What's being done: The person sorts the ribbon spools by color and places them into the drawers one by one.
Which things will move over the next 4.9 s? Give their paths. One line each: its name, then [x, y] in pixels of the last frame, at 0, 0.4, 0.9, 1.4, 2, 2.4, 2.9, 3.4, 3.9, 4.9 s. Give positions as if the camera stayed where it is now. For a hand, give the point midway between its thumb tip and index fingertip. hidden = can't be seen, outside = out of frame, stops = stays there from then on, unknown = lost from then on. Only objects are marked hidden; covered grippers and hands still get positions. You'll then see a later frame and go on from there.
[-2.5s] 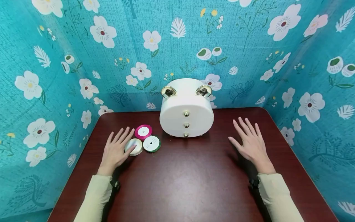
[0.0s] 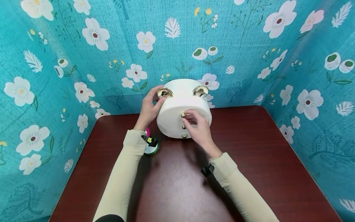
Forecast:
arched white drawer with gold knob: [184, 113] [184, 113] [183, 114] [184, 114] [184, 117] [184, 120] [184, 122] [185, 124] stops
left hand: [167, 92] [166, 92] [167, 93] [166, 93] [167, 92] [167, 92] [167, 92] [167, 92] [167, 92] [151, 112]
right hand: [186, 116] [185, 115] [185, 116] [185, 116] [187, 122] [187, 125] [187, 130] [187, 132] [188, 135] [188, 135]

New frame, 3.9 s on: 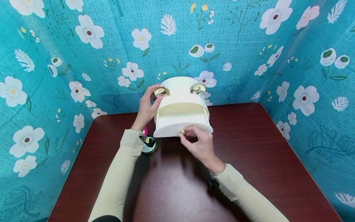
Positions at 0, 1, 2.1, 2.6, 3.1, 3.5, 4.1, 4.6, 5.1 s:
cream ribbon spool: hidden [130, 149] [130, 149] [130, 149] [131, 148] [126, 143] [129, 129] [139, 120] [148, 115]
left hand: [164, 91] [148, 111] [131, 145] [134, 150] [134, 149] [129, 144] [131, 130] [141, 121] [151, 117]

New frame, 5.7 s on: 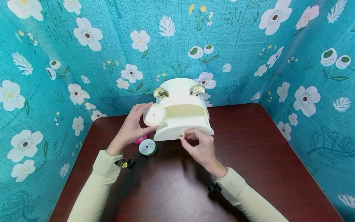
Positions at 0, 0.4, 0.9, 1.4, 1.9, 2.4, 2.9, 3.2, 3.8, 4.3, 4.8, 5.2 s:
cream ribbon spool: [155, 115] [159, 115] [166, 115] [169, 116] [171, 118] [174, 121] [176, 122] stops
left hand: [158, 117] [163, 116] [169, 115] [173, 116] [174, 119] [176, 121] [179, 122] [179, 122] [179, 122] [178, 121] [168, 106] [163, 98]
right hand: [185, 137] [185, 137] [185, 138] [186, 139] [186, 143] stops

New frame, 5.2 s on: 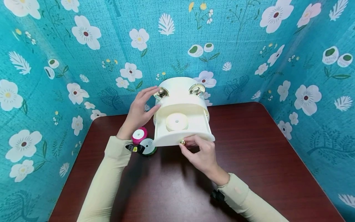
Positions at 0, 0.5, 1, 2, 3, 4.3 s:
arched white drawer with gold knob: [183, 133] [183, 133] [183, 130] [181, 120] [181, 115] [181, 113]
right hand: [185, 144] [185, 144] [185, 139] [184, 127] [183, 118] [182, 116]

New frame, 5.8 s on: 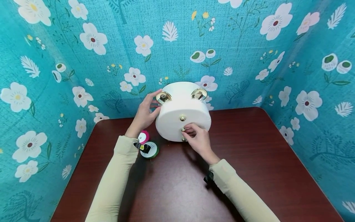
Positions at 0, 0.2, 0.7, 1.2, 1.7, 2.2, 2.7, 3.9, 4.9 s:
rectangular white drawer with gold knob: [183, 129] [183, 130] [183, 130] [183, 131] [183, 132] [184, 134] [184, 136] [184, 140] [185, 142]
right hand: [186, 131] [186, 131] [185, 131] [186, 133] [186, 136] [186, 139] [187, 142] [188, 148] [188, 153]

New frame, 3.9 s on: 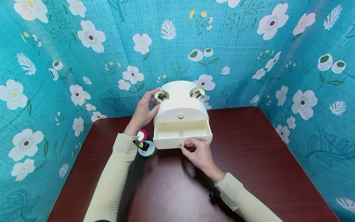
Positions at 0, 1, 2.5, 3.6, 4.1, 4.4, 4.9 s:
green ribbon spool: [147, 149] [147, 149] [147, 149] [147, 148] [141, 142] [138, 135] [145, 127]
left hand: [163, 97] [163, 97] [152, 140] [152, 149] [145, 142] [143, 135] [149, 128]

